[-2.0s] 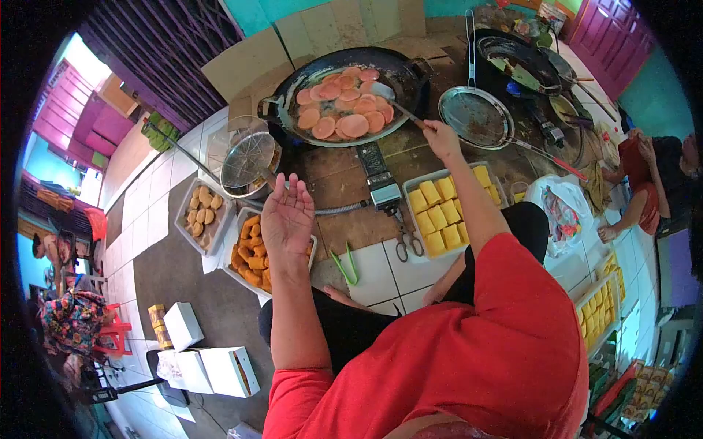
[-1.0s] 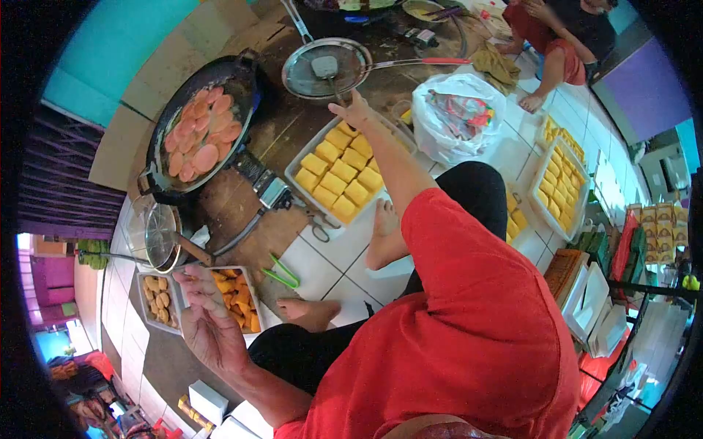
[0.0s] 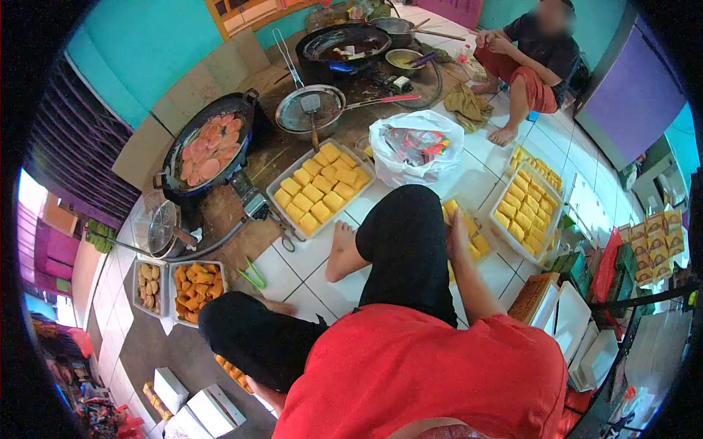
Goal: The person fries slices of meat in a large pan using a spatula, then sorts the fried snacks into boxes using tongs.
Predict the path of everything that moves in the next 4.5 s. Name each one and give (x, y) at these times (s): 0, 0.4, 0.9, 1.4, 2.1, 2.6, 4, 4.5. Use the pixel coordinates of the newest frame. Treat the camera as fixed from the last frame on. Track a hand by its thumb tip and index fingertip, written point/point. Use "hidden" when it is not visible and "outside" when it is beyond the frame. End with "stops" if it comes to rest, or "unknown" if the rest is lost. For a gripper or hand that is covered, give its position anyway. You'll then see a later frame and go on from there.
left hand: (242, 367)/(245, 356) (197, 319)/(185, 284) (342, 258)/(307, 216) (256, 232)/(260, 196) (261, 225)/(285, 197) (274, 229)/(299, 211) (239, 222)/(252, 230) (186, 256)/(184, 246)
right hand: (459, 211)/(440, 212) (347, 168)/(339, 162) (327, 201)/(302, 205) (365, 218)/(291, 145) (308, 237)/(261, 159) (322, 260)/(290, 153) (277, 264)/(270, 251) (304, 244)/(301, 228)

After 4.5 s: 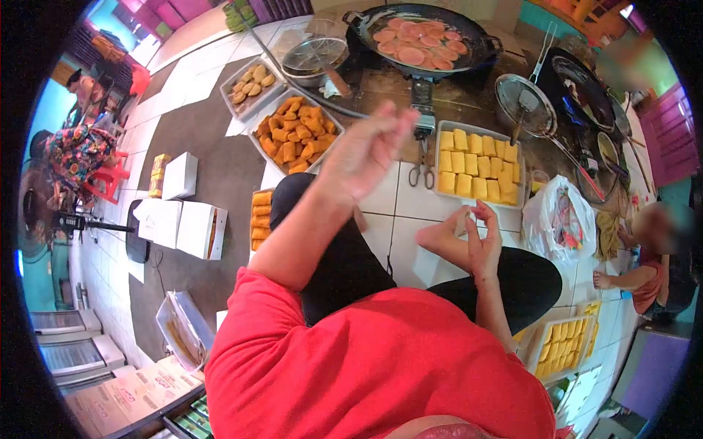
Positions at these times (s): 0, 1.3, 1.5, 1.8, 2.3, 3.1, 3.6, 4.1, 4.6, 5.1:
metal spatula with wooden handle: (522, 116) (535, 71) (501, 53) (474, 60) (435, 47) (467, 37) (453, 26) (466, 26) (447, 34) (464, 45)
wire skimmer with wooden handle: (319, 59) (304, 32) (298, 7) outside outside outside outside outside (376, 10) (395, 17)
left hand: (391, 122)/(393, 108) (294, 61)/(300, 60) (299, 44)/(300, 48) (341, 42)/(336, 45) (361, 37)/(358, 41) (363, 42)/(359, 42) (364, 37)/(360, 38) (377, 46)/(363, 40) (380, 51)/(380, 55) (384, 58)/(382, 62)
right hand: (471, 219)/(479, 204) (535, 96)/(536, 98) (513, 74)/(515, 70) (482, 69)/(484, 70) (464, 76)/(459, 64) (472, 56)/(476, 49) (461, 35)/(463, 32) (475, 43)/(475, 34) (459, 45)/(460, 40) (475, 55)/(478, 52)

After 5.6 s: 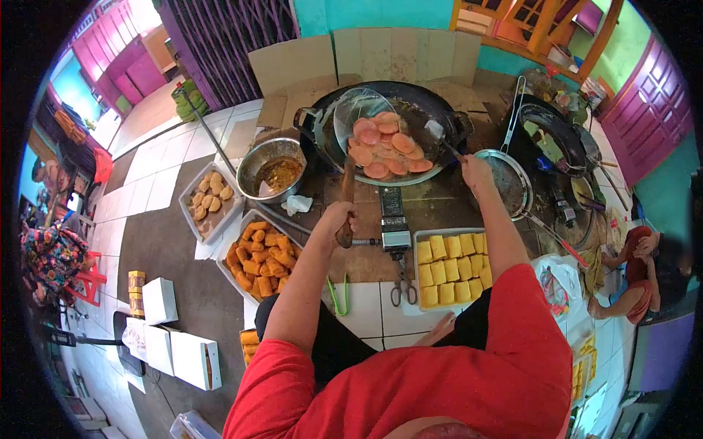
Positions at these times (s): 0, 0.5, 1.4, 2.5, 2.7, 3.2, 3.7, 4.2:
metal spatula with wooden handle: (449, 147) (457, 143) (440, 149) (421, 164) (439, 171) (419, 165) (424, 159) (410, 176)
wire skimmer with wooden handle: (360, 130) (393, 163) (392, 160) (381, 162) (378, 163) stops
batch of round pink meat slices: (387, 146) (402, 157) (396, 152) (386, 153) (378, 154) (366, 150) stops
left hand: (355, 208)/(352, 213) (393, 204)/(392, 208) (388, 203)/(385, 207) (379, 201)/(379, 205) (377, 202)/(377, 205) (380, 204)/(381, 208) stops
right hand: (464, 164)/(467, 160) (468, 128)/(468, 129) (456, 178)/(457, 168) (461, 186)/(445, 172) (483, 203)/(471, 187) (448, 198)/(449, 183) (439, 174)/(444, 169) (430, 200)/(430, 195)

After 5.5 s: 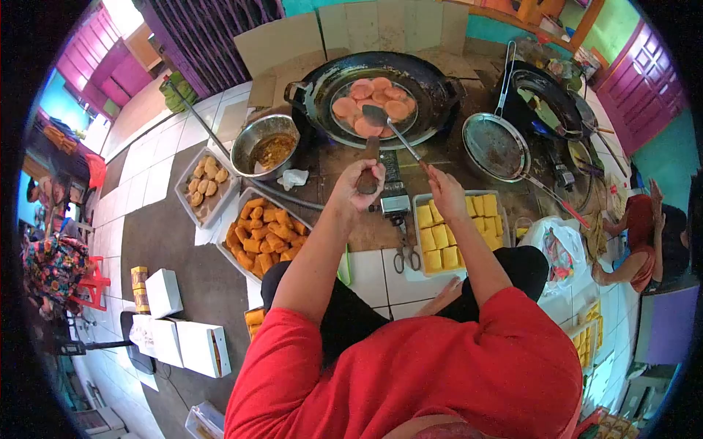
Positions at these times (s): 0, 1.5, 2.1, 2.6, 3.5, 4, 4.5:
metal spatula with wooden handle: (399, 136) (403, 128) (400, 99) (403, 96) (404, 117) (395, 134) (414, 115)
wire skimmer with wooden handle: (373, 123) (389, 116) (378, 109) (378, 105) (376, 115) (371, 117) (365, 118)
batch of round pink meat slices: (373, 106) (388, 103) (379, 99) (380, 97) (378, 104) (374, 106) (364, 106)
right hand: (432, 181)/(433, 168) (436, 168)/(435, 155) (418, 128)/(421, 120) (417, 122)/(421, 116) (436, 160)/(435, 148) (432, 178)/(429, 163) (441, 154)/(441, 140)

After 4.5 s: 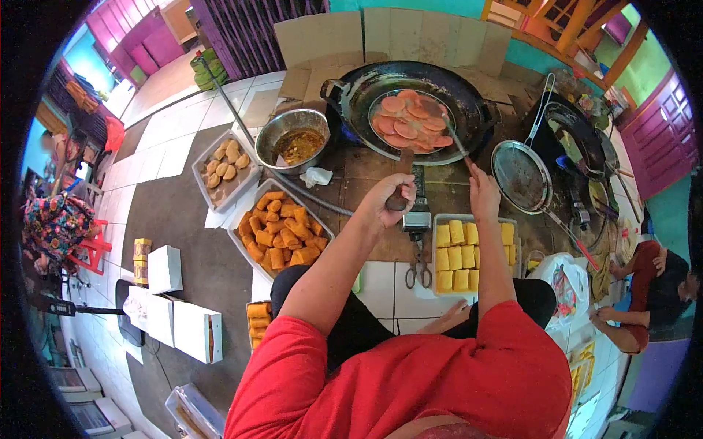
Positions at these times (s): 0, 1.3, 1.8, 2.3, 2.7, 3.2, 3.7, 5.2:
metal spatula with wooden handle: (454, 136) (409, 123) (418, 125) (423, 115) (455, 146) (468, 170) (466, 145) (409, 134)
right hand: (474, 179)/(476, 165) (437, 163)/(437, 148) (434, 161)/(435, 148) (441, 144)/(440, 131) (475, 186)/(475, 172) (501, 219)/(497, 203) (492, 181)/(493, 171) (440, 173)/(436, 159)

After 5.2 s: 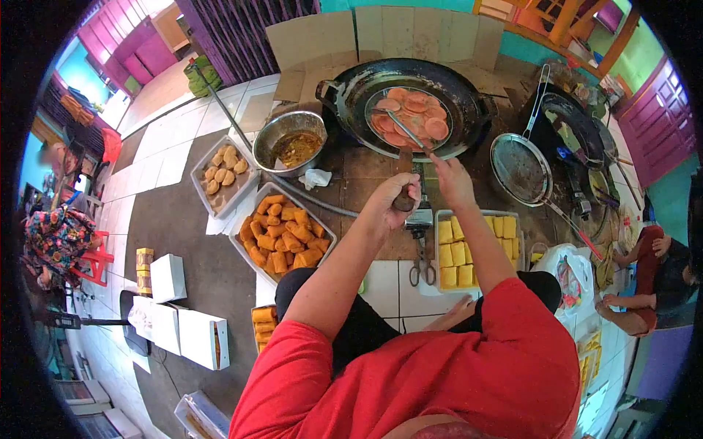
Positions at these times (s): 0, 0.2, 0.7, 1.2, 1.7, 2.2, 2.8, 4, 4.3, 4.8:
metal spatula with wooden handle: (406, 132) (415, 120) (440, 115) (468, 140) (458, 141) (368, 106) (291, 166) hidden hidden hidden
wire skimmer with wooden handle: (406, 131) (408, 129) (409, 124) (402, 109) (396, 128) (299, 92) (284, 142) (298, 143) (292, 146) (292, 146)
mesh strainer with red handle: (524, 173) (524, 173) (524, 173) (524, 173) (524, 173) (524, 173) (524, 173) (516, 171) (519, 172) (503, 90)
batch of round pink meat slices: (409, 117) (409, 117) (410, 112) (403, 94) (396, 113) (296, 76) (281, 134) (296, 132) (289, 135) (289, 135)
left hand: (417, 175)/(413, 177) (416, 176)/(413, 180) (401, 179)/(403, 181) (393, 172)/(394, 173) (376, 175)/(382, 172) (289, 180)/(297, 173) (300, 191)/(296, 193) (294, 204)/(305, 217) (298, 217)/(298, 211) (471, 302)/(472, 286)
right hand: (440, 169)/(435, 156) (440, 161)/(438, 147) (463, 166)/(465, 151) (492, 206)/(496, 189) (488, 192)/(490, 180) (419, 152)/(417, 140) (331, 184)/(324, 175) (575, 259)/(583, 249) (552, 264)/(555, 263) (536, 203)/(540, 203)

